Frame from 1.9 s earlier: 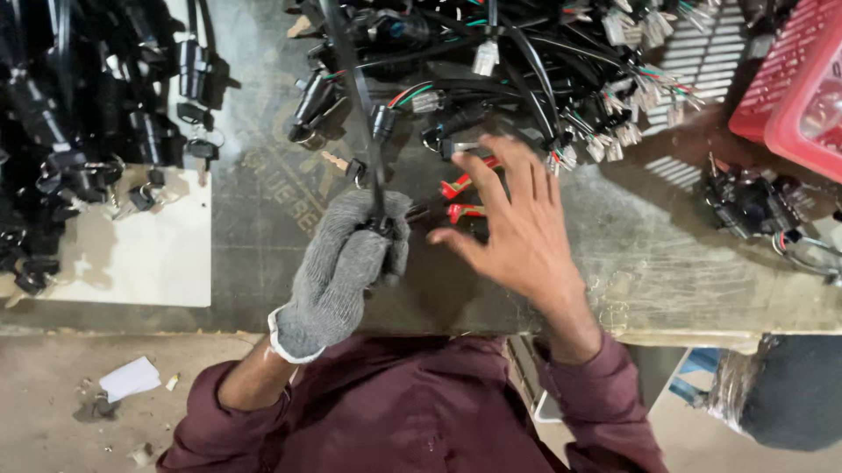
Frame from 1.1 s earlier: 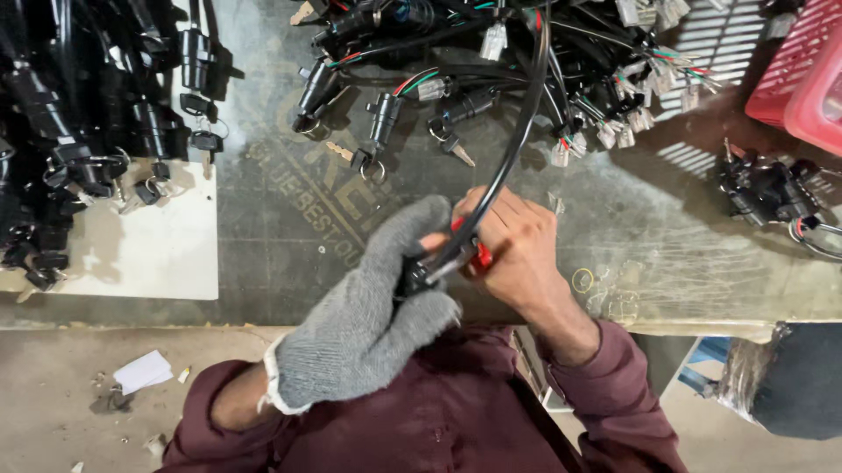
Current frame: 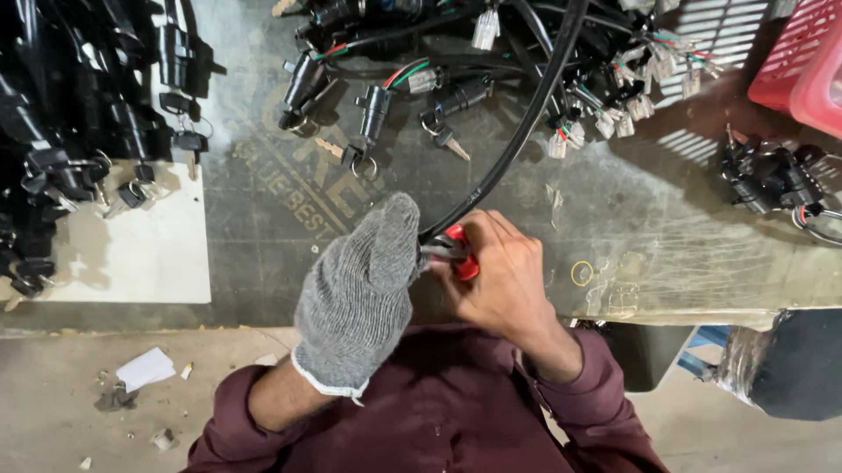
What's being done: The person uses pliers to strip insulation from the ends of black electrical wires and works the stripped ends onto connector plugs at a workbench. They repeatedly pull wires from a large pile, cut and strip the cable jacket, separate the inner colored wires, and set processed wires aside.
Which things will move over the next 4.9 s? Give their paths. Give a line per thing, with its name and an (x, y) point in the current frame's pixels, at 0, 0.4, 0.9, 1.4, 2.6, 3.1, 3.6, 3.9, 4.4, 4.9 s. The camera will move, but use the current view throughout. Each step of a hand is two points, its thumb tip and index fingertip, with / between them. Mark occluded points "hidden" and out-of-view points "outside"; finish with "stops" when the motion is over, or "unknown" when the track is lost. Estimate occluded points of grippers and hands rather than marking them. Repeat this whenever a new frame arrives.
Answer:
red and yellow pliers: (457, 252) (475, 264) (461, 180) (476, 170) stops
black ignition switch with cable: (484, 188) (497, 231) (309, 154) (79, 60) stops
black ignition switch with cable: (313, 63) (313, 63) (313, 63) (448, 171) (330, 199) (493, 306) (404, 179) (337, 235) (338, 204) (348, 184)
left hand: (402, 270)/(405, 205) (429, 321)/(447, 237) (183, 154)/(55, 82) (389, 253)/(387, 207) (419, 268)/(444, 232) (538, 349)/(526, 283) (395, 223)/(413, 196) (401, 242)/(392, 213) (412, 245)/(382, 159) (411, 229)/(380, 149)
right hand: (437, 265)/(463, 238) (434, 252)/(451, 233) (445, 159)/(471, 109) (496, 140)/(491, 127) (467, 262)/(476, 245) (788, 334)/(719, 368) (454, 222)/(432, 210) (438, 232)/(439, 194) (430, 236)/(424, 204) (421, 237)/(426, 201)

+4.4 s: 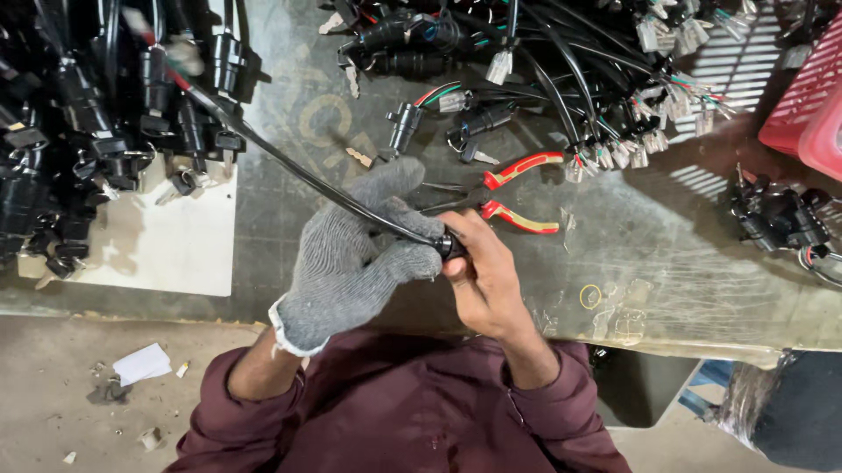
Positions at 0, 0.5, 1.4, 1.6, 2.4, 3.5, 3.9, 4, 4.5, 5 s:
black ignition switch with cable: (362, 213) (374, 194) (409, 179) (383, 192) (490, 196) (450, 240) stops
left hand: (432, 256)/(410, 174) (431, 241)/(408, 165) (442, 270)/(459, 219) (432, 289)/(446, 257) (446, 278)/(457, 203) (429, 265)/(429, 223) (432, 264)/(424, 223) (432, 263)/(425, 223) (439, 269)/(427, 231) (442, 265)/(422, 236)
right hand: (445, 251)/(442, 219) (437, 251)/(445, 217) (447, 257)/(428, 248) (438, 271)/(405, 242) (465, 261)/(483, 225) (467, 254)/(472, 247) (471, 251)/(456, 225) (471, 252)/(458, 226) (476, 257)/(473, 249) (472, 258)/(470, 246)

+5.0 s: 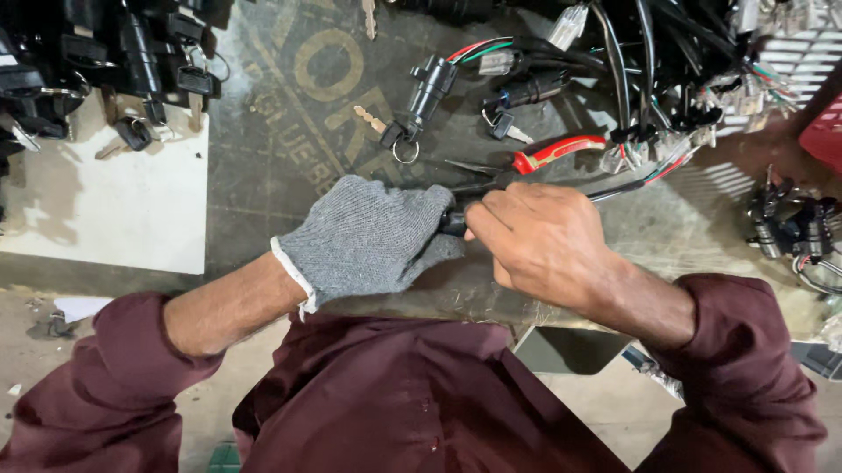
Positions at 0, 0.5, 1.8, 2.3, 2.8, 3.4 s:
red and yellow pliers: (526, 167) (526, 167) (500, 232) (489, 259) (495, 269) (499, 263)
black ignition switch with cable: (460, 219) (490, 169) (546, 225) (534, 203) (547, 218) (563, 216)
left hand: (451, 246)/(430, 210) (411, 256)/(429, 230) (485, 307)/(496, 205) (468, 286)/(467, 209) (456, 279)/(473, 229) (472, 316)/(500, 234)
right hand: (484, 240)/(486, 228) (455, 239)/(494, 199) (481, 216)/(500, 208) (468, 244)/(495, 225) (480, 264)/(507, 243) (461, 243)/(496, 232)

